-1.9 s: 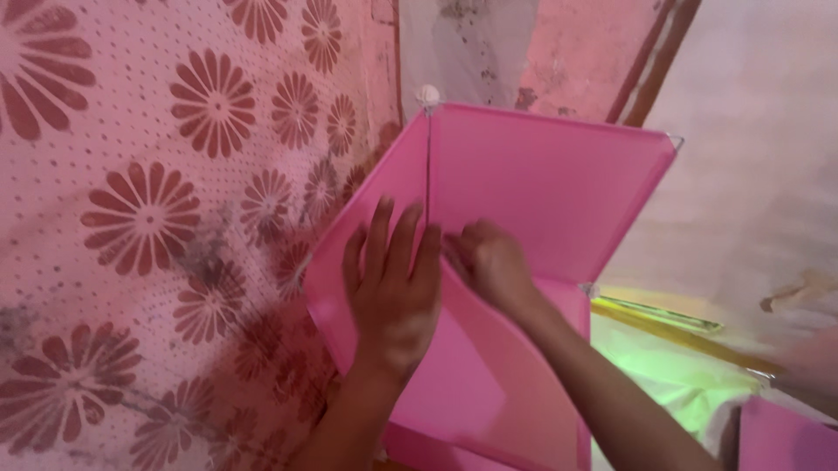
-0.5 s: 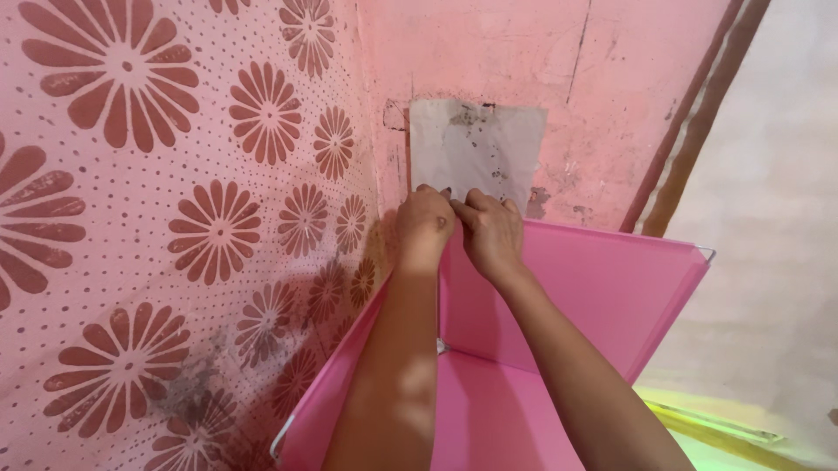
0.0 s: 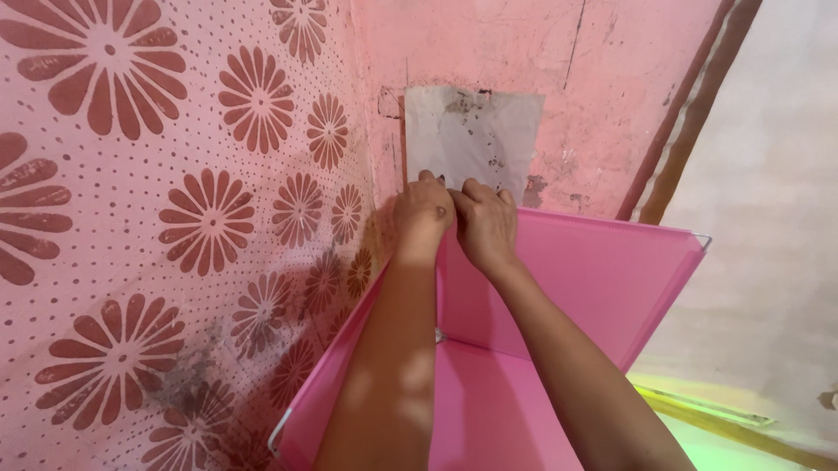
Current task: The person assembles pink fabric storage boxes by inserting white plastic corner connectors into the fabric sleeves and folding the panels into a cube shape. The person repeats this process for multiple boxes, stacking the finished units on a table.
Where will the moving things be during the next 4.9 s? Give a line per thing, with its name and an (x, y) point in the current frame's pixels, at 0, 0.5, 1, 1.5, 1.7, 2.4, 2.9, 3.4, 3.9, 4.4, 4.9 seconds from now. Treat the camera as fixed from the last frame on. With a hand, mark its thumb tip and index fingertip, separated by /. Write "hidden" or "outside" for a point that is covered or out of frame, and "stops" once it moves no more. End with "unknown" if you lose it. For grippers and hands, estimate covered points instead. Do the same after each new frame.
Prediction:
pink square panel: (343, 360) (336, 360) (308, 362) (325, 370) (312, 392) (326, 428) (322, 457) (319, 452) outside outside outside
white plastic corner connector: hidden hidden hidden hidden hidden (404, 243) (384, 271) (363, 278) (376, 294) (486, 294) (664, 360)
left hand: (442, 182)/(426, 189) (445, 182)/(430, 192) (400, 197)/(394, 195) (419, 209)/(405, 197) (388, 236)/(388, 212) (383, 257)/(385, 238) (341, 337)/(351, 329) (323, 346)/(327, 328) (353, 405)/(339, 342) (400, 377)/(417, 331) (603, 435)/(618, 385)
right hand: (461, 206)/(448, 196) (461, 209)/(447, 199) (453, 208)/(434, 178) (455, 293)/(448, 253) (439, 409)/(443, 385) (434, 333)/(433, 318) (394, 301)/(387, 275) (428, 417)/(403, 390) (410, 420)/(400, 391) (515, 328)/(491, 320) (702, 335)/(648, 352)

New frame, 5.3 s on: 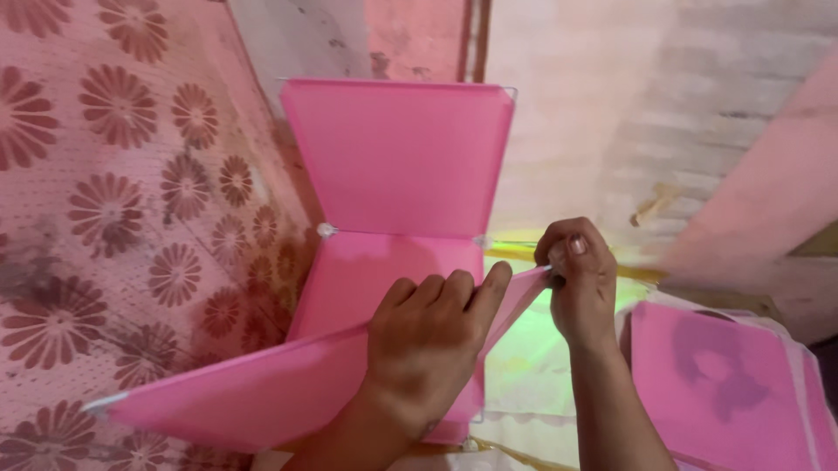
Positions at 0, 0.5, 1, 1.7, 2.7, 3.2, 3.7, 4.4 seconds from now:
pink square panel: (327, 379) (476, 401) (639, 374) (650, 350) (723, 389) stops
white plastic corner connector: (557, 266) (669, 279) (682, 313) hidden hidden hidden hidden hidden
left hand: (470, 306)/(495, 271) (589, 333)/(617, 293) (626, 354)/(640, 326) (578, 289)/(572, 283) (587, 461)/(584, 459) outside (565, 457)/(563, 452) (486, 385)/(483, 370)
right hand: (578, 235)/(545, 247) (698, 253)/(664, 266) (703, 290)/(690, 296) (628, 431)/(665, 385) outside/(633, 468) outside/(609, 468) outside/(613, 465) (506, 368)/(500, 362)

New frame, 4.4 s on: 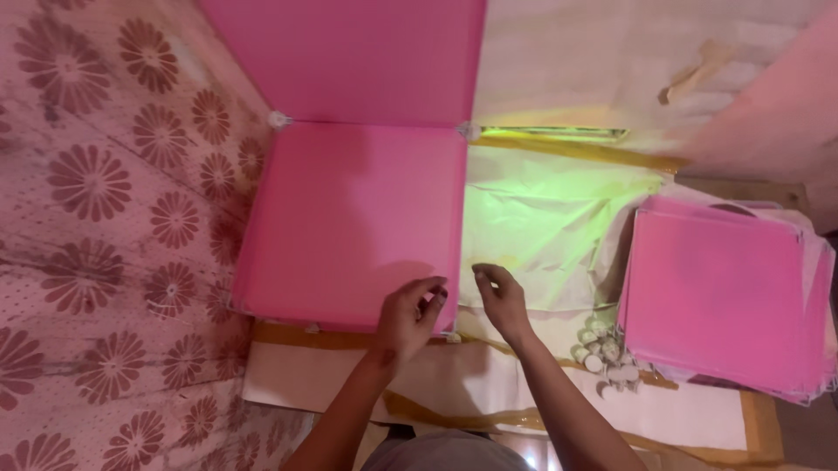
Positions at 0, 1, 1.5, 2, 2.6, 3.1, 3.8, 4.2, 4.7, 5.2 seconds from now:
pink square panel: (360, 59) (360, 59) (360, 59) (360, 59) (350, 41) (348, 40) (323, 24) (327, 33) (360, 26) (363, 19)
left hand: (446, 298)/(446, 282) (416, 230)/(420, 210) outside outside (473, 111)/(469, 98) (475, 115)/(466, 115) (463, 99)/(457, 99) (469, 110)/(477, 94) (298, 147)/(270, 123) (281, 124)/(275, 111)
right hand: (479, 274)/(475, 267) (478, 132)/(482, 118) (473, 132)/(468, 130) (473, 133)/(466, 135) (467, 134)/(471, 135) (469, 123)/(468, 120) (494, 147)/(480, 162) (461, 134)/(461, 126) (460, 96)/(453, 104) (462, 95)/(456, 106)

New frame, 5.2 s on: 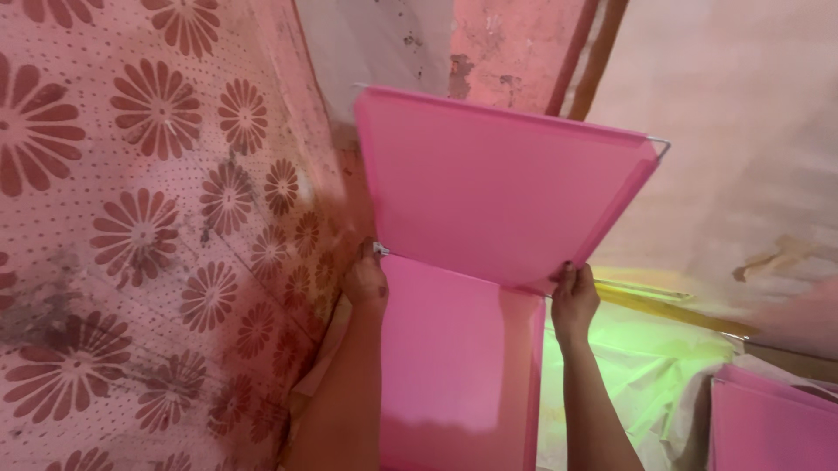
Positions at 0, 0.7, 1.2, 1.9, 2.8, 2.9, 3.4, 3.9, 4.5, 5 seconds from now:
pink square panel: (495, 194) (498, 205) (498, 348) (700, 432) outside outside stops
pink square panel: (452, 373) (452, 373) (452, 373) (452, 373) (452, 373) (452, 373) (452, 373) (452, 373) (452, 373) (477, 380)
left hand: (378, 254)/(373, 240) (380, 256)/(369, 232) (391, 307)/(403, 286) (589, 393)/(593, 360) outside outside outside outside (499, 465)/(502, 448) (362, 411)/(354, 379)
right hand: (570, 265)/(559, 272) (596, 244)/(595, 255) (611, 338)/(628, 309) outside outside outside outside outside outside/(559, 451) (560, 454)/(561, 437)

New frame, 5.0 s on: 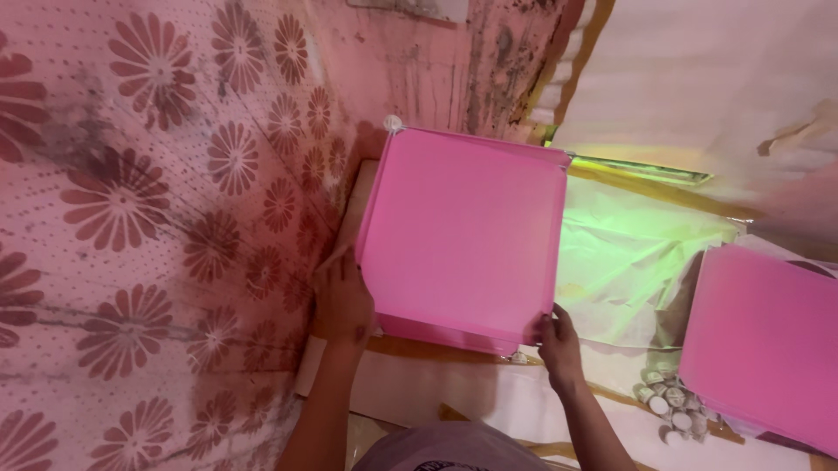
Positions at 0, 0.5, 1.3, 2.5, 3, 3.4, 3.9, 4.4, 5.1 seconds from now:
pink square panel: (465, 235) (471, 231) (471, 233) (476, 231) (482, 227) (510, 211) (482, 229) (479, 232) (487, 254)
left hand: (359, 268)/(350, 242) (359, 261)/(357, 241) (388, 309)/(401, 262) (359, 252)/(365, 230) (357, 254)/(356, 239) (352, 247)/(362, 235) (348, 244)/(365, 231) (370, 250)/(365, 230) (364, 242)/(362, 220)
right hand: (544, 316)/(546, 304) (552, 317)/(537, 305) (465, 323)/(447, 286) (479, 313)/(438, 283) (485, 305)/(436, 272) (545, 288)/(493, 262) (479, 314)/(446, 290) (459, 310)/(427, 277) (467, 332)/(429, 308)

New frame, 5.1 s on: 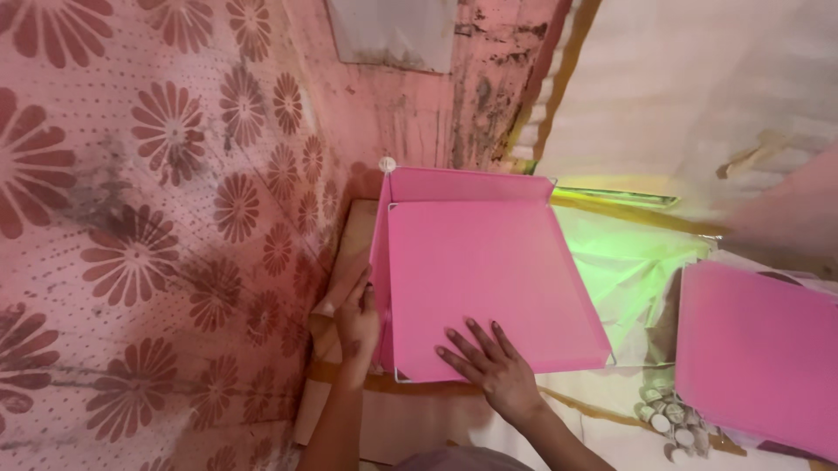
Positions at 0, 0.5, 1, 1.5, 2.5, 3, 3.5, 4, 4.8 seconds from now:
pink square panel: (491, 288) (524, 297) (551, 289) (625, 311) (778, 377) (775, 354) stops
partly assembled pink box: (385, 255) (385, 255) (385, 255) (385, 255) (385, 255) (385, 255) (385, 255) (443, 284) (462, 278)
left hand: (370, 287)/(366, 266) (411, 290)/(414, 280) (463, 297)/(458, 276) (548, 304)/(543, 284) (691, 363)/(687, 336) (663, 378)/(661, 370) (546, 324)/(541, 311) (373, 319)/(370, 300) (390, 289)/(387, 263)
right hand: (478, 367)/(440, 345) (501, 377)/(470, 355) (582, 382)/(594, 333) (719, 377)/(756, 368) outside (731, 403)/(729, 391) (623, 364)/(611, 346) (487, 371)/(477, 355) (461, 341)/(456, 326)

